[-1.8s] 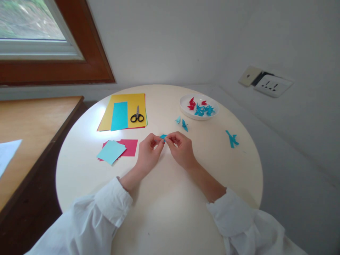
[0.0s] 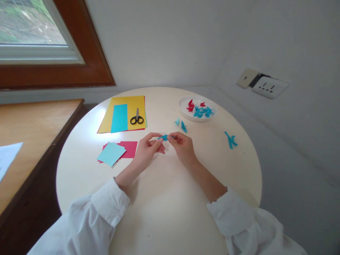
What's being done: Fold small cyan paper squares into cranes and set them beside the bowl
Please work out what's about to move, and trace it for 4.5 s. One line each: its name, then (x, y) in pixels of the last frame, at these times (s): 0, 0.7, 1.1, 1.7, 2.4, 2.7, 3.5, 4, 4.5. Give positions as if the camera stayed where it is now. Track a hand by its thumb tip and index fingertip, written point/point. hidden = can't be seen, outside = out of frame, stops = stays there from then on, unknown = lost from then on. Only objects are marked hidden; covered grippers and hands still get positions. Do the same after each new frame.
left hand: (165, 140)/(163, 138) (164, 139)/(162, 142) (164, 140)/(163, 141) (165, 140)/(164, 140) (164, 142)/(164, 142) (163, 142)/(162, 144) (163, 143)/(161, 146) (162, 142)/(160, 145) (164, 141)/(162, 142)
right hand: (168, 137)/(168, 139) (164, 141)/(162, 139) (165, 141)/(162, 139) (166, 140)/(163, 140) (164, 142)/(161, 139) (165, 141)/(161, 139) (164, 141)/(164, 144) stops

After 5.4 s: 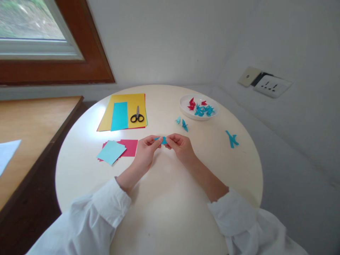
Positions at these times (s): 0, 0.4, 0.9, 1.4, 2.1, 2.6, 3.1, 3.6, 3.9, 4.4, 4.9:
left hand: (165, 139)/(165, 141) (163, 138)/(164, 140) (163, 136)/(163, 136) (163, 138)/(162, 137) (165, 139)/(164, 138) (164, 140)/(163, 139) (164, 139)/(163, 140) (166, 139)/(159, 137) (164, 138)/(157, 136) (165, 140)/(160, 138) (164, 139)/(158, 138)
right hand: (165, 139)/(166, 143) (167, 138)/(166, 142) (167, 137)/(167, 139) (166, 136)/(166, 137) (168, 138)/(167, 139) (166, 138)/(166, 139) (165, 138)/(165, 139) (165, 140)/(166, 142) (165, 140)/(165, 138) (164, 139)/(167, 131) (164, 141)/(168, 130)

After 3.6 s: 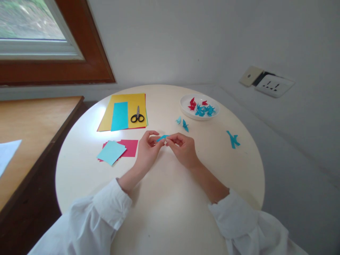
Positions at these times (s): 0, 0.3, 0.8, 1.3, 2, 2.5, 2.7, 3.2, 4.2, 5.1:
left hand: (166, 139)/(159, 137) (164, 138)/(157, 136) (166, 140)/(160, 138) (165, 140)/(159, 139) (165, 139)/(165, 140) (164, 140)/(162, 144) (165, 139)/(164, 142) (162, 137)/(160, 138) (168, 141)/(165, 138) (165, 139)/(163, 140)
right hand: (166, 140)/(167, 142) (166, 140)/(165, 138) (165, 139)/(167, 131) (164, 141)/(168, 131) (166, 138)/(170, 132) (165, 139)/(165, 138) (166, 138)/(167, 140) (163, 140)/(165, 143) (167, 140)/(167, 139) (168, 139)/(167, 139)

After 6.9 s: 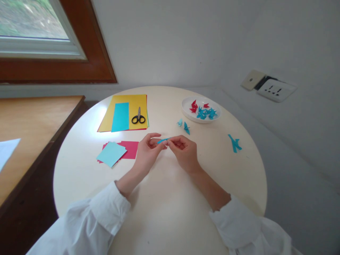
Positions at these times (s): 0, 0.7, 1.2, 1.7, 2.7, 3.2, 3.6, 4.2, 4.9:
left hand: (167, 141)/(162, 138) (163, 141)/(163, 149) (162, 140)/(160, 147) (163, 141)/(163, 140) stops
right hand: (167, 142)/(168, 143) (165, 142)/(170, 141) (165, 142)/(170, 135) (165, 143)/(173, 136) (168, 143)/(168, 140) (168, 142)/(164, 142) (169, 141)/(165, 142) (166, 142)/(162, 143) (166, 142)/(158, 140)

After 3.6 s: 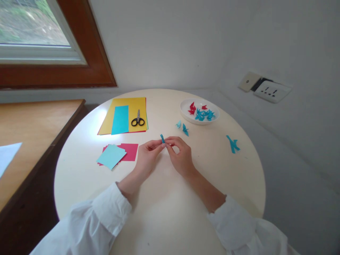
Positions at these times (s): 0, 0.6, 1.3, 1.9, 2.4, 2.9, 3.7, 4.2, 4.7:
small cyan folded paper: (163, 139) (160, 139) (159, 137) (156, 137) (158, 137) (159, 137) (158, 138) (159, 137) (161, 138)
left hand: (167, 145)/(165, 142) (164, 144)/(164, 141) (163, 142)/(163, 140) stops
right hand: (168, 143)/(164, 144) (165, 144)/(160, 145) (164, 144)/(156, 142) (161, 142)/(156, 141) (164, 140)/(160, 137) (163, 141)/(160, 135) (163, 141)/(157, 138) (163, 141)/(161, 139) (163, 140)/(162, 140)

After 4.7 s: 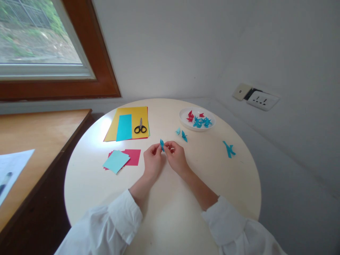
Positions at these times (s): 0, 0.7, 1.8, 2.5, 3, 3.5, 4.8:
left hand: (163, 145)/(164, 145) (163, 145)/(163, 147) (164, 145)/(164, 145) (163, 145)/(159, 143) (165, 147)/(162, 144) (166, 147)/(163, 148) (168, 151)/(167, 153)
right hand: (164, 146)/(163, 146) (165, 146)/(165, 145) (163, 146)/(164, 146) (164, 147)/(165, 147) (165, 148)/(174, 145) (164, 148)/(168, 147) (166, 146)/(168, 150)

